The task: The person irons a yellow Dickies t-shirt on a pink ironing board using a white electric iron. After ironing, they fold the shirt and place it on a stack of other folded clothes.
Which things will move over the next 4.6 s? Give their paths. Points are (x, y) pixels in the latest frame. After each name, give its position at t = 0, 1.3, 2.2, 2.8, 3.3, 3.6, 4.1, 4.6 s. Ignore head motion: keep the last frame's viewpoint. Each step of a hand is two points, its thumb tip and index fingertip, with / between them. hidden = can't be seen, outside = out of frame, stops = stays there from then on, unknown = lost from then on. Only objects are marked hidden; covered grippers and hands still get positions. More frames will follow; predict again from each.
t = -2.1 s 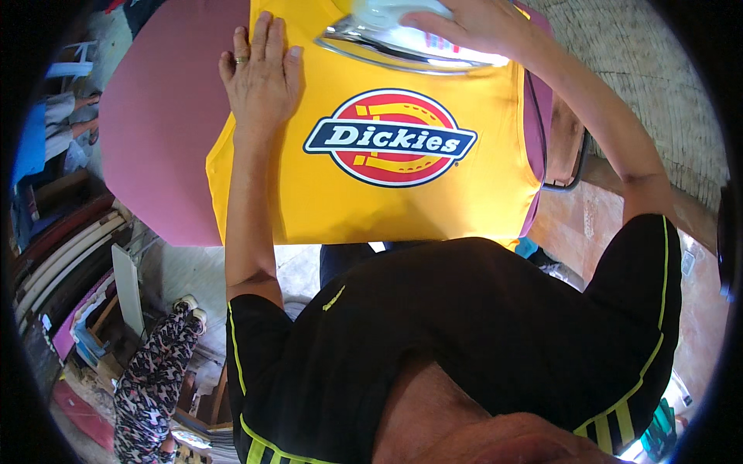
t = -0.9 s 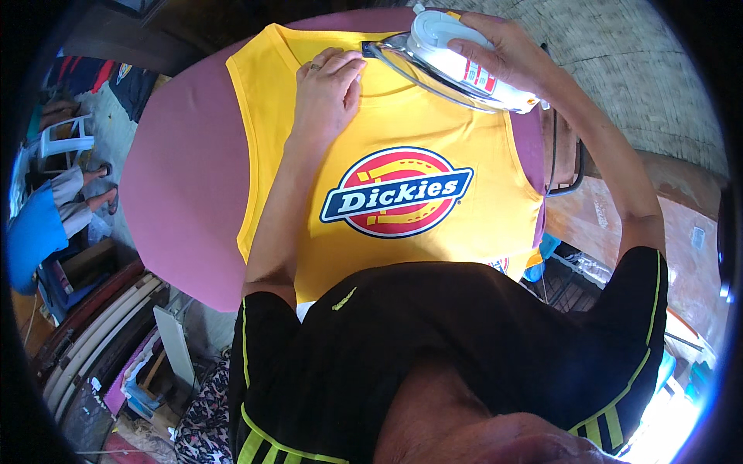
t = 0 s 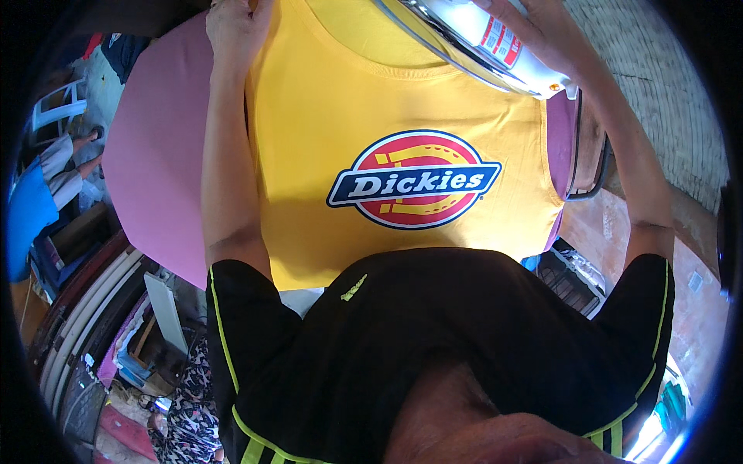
white electric iron: (482, 41) (327, 42) (311, 41) (323, 44) (261, 201) (262, 248) (302, 146) (548, 104)
yellow Dickies tank top: (401, 157) (406, 147) (404, 141) (401, 156) (397, 160) (410, 153) stops
left hand: outside (235, 10)/(232, 8) (236, 12)/(232, 11) (233, 188)/(222, 196) (246, 241)/(243, 243) (266, 270)/(262, 275) (496, 148)/(458, 105) (460, 159)/(456, 153)
right hand: (481, 1)/outside outside outside (250, 11)/outside (248, 208)/(249, 175) (247, 263)/(241, 235) (126, 159)/(156, 82) (556, 82)/(550, 59)

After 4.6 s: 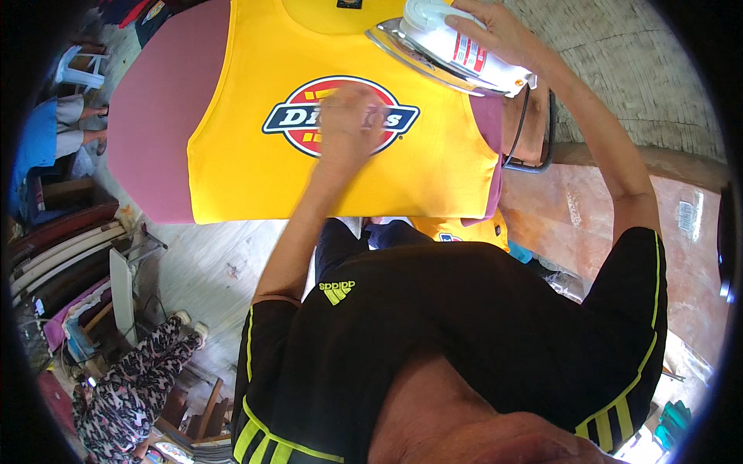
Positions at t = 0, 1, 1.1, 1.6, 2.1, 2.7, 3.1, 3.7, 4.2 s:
white electric iron: (453, 49) (407, 40) (407, 39) (407, 21) (389, 8) (350, 11) (381, 1) (464, 39) (483, 53)
left hand: (383, 112)/(379, 105) (306, 56)/(286, 31) (308, 45)/(290, 20) (300, 44)/(280, 17) stops
right hand: (449, 22)/(451, 16) (403, 19)/(403, 14) (403, 20)/(403, 16) outside outside outside outside (464, 7)/outside (491, 23)/(493, 6)

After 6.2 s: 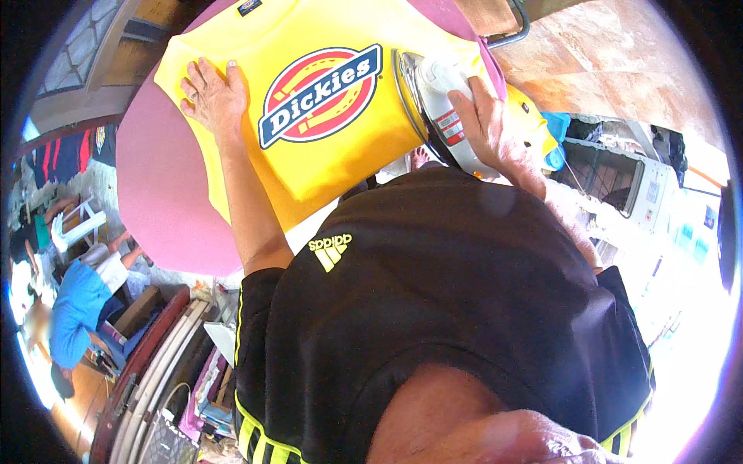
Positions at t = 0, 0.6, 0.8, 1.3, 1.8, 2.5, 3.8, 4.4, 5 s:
white electric iron: (447, 114) (452, 93) (488, 85) (486, 78) (466, 84) (453, 112) (277, 211) (483, 95) outside
yellow Dickies tank top: (319, 93) (319, 93) (319, 93) (319, 93) (319, 93) (325, 107) (303, 104) (313, 92) (313, 92)
left hand: (231, 64)/(200, 59) (231, 67)/(198, 64) (234, 67)/(199, 63) (227, 72)/(195, 67) (222, 73)/(191, 66) (224, 192)/(197, 202) (213, 206)/(216, 203) (285, 157)/(248, 142) (277, 165)/(243, 154)
right hand: (462, 111)/(452, 86) (460, 84)/(470, 73) (509, 85)/(512, 69) (513, 91)/(512, 73) (478, 110)/(477, 85) (474, 117)/(472, 100) (280, 233)/(290, 205) (483, 55)/(486, 62) outside

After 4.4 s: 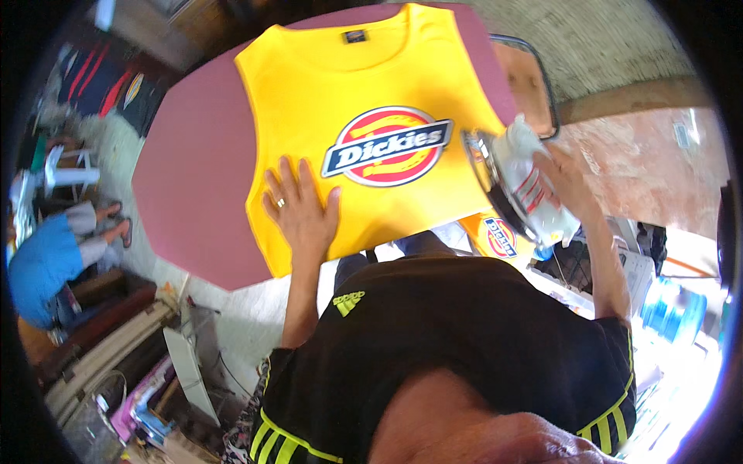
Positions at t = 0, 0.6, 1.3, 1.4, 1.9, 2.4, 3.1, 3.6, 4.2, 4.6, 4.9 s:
white electric iron: (522, 186) (538, 90) (543, 86) (545, 96) (545, 96) (545, 96) (545, 96) (545, 96) hidden hidden hidden
yellow Dickies tank top: (377, 137) (377, 137) (377, 137) (378, 143) (378, 135) (370, 134) (502, 306) (534, 236) (487, 227) (487, 227) (478, 224)
left hand: (331, 190)/(302, 162) (322, 195)/(293, 172) (281, 227)/(259, 217) (269, 243)/(251, 239) (270, 244)/(266, 247) (269, 247)/(263, 249) (271, 300)/(275, 276) (543, 163)/(542, 157) (435, 198)/(433, 196) (428, 197)/(426, 194) (440, 205)/(431, 218)
right hand: (532, 154)/(529, 159) (548, 62)/(546, 75) (543, 94)/(550, 82) (522, 133)/(528, 122) (502, 160)/(509, 156) (513, 160)/(519, 160) (597, 345)/(607, 335) (601, 293)/(603, 289) (504, 288)/(505, 286) (508, 290)/(508, 289) (499, 281)/(481, 274)

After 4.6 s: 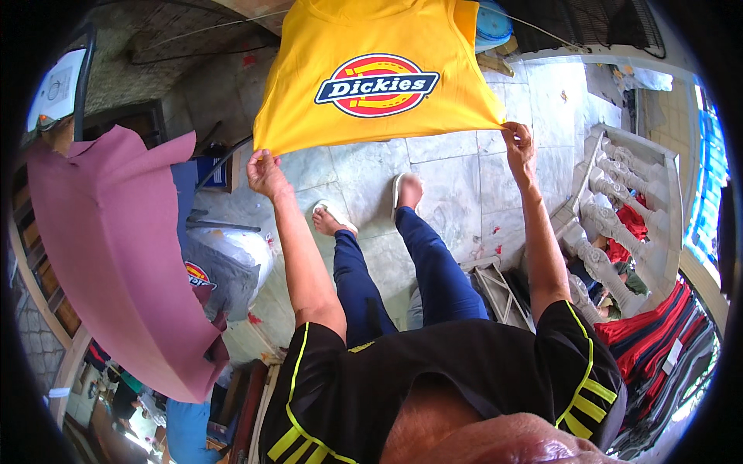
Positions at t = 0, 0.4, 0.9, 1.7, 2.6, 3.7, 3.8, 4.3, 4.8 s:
stack of yellow shirts: (466, 26) (466, 26) (383, 104) (376, 106) (379, 116) (373, 104) (372, 104) (378, 107) (387, 96)
left hand: (267, 148)/(262, 149) (293, 134)/(322, 138) (282, 128)/(293, 117) (278, 132)/(286, 126) (283, 122)/(289, 116) (271, 134)/(285, 129) (270, 134)/(283, 126) (271, 135)/(285, 123) (248, 129)/(255, 116)
right hand: (502, 129)/(503, 124) (479, 124)/(455, 129) (480, 109)/(469, 100) (474, 106)/(469, 100) (475, 106)/(472, 103) (483, 113)/(470, 102) (487, 113)/(472, 102) (481, 118)/(472, 108) (493, 116)/(487, 104)

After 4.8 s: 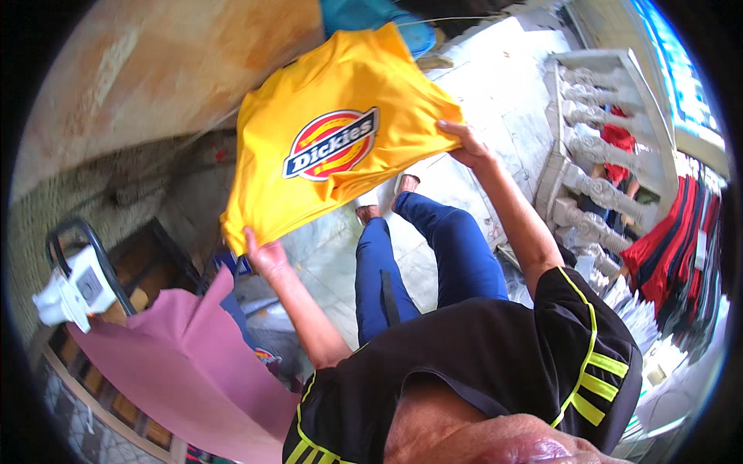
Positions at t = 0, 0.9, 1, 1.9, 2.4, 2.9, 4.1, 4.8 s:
yellow Dickies tank top: (334, 137) (703, 173) (714, 191) (709, 185) (713, 173) hidden hidden hidden
stack of yellow shirts: (340, 153) (694, 194) (707, 206) (704, 185) (709, 174) hidden hidden (714, 262)

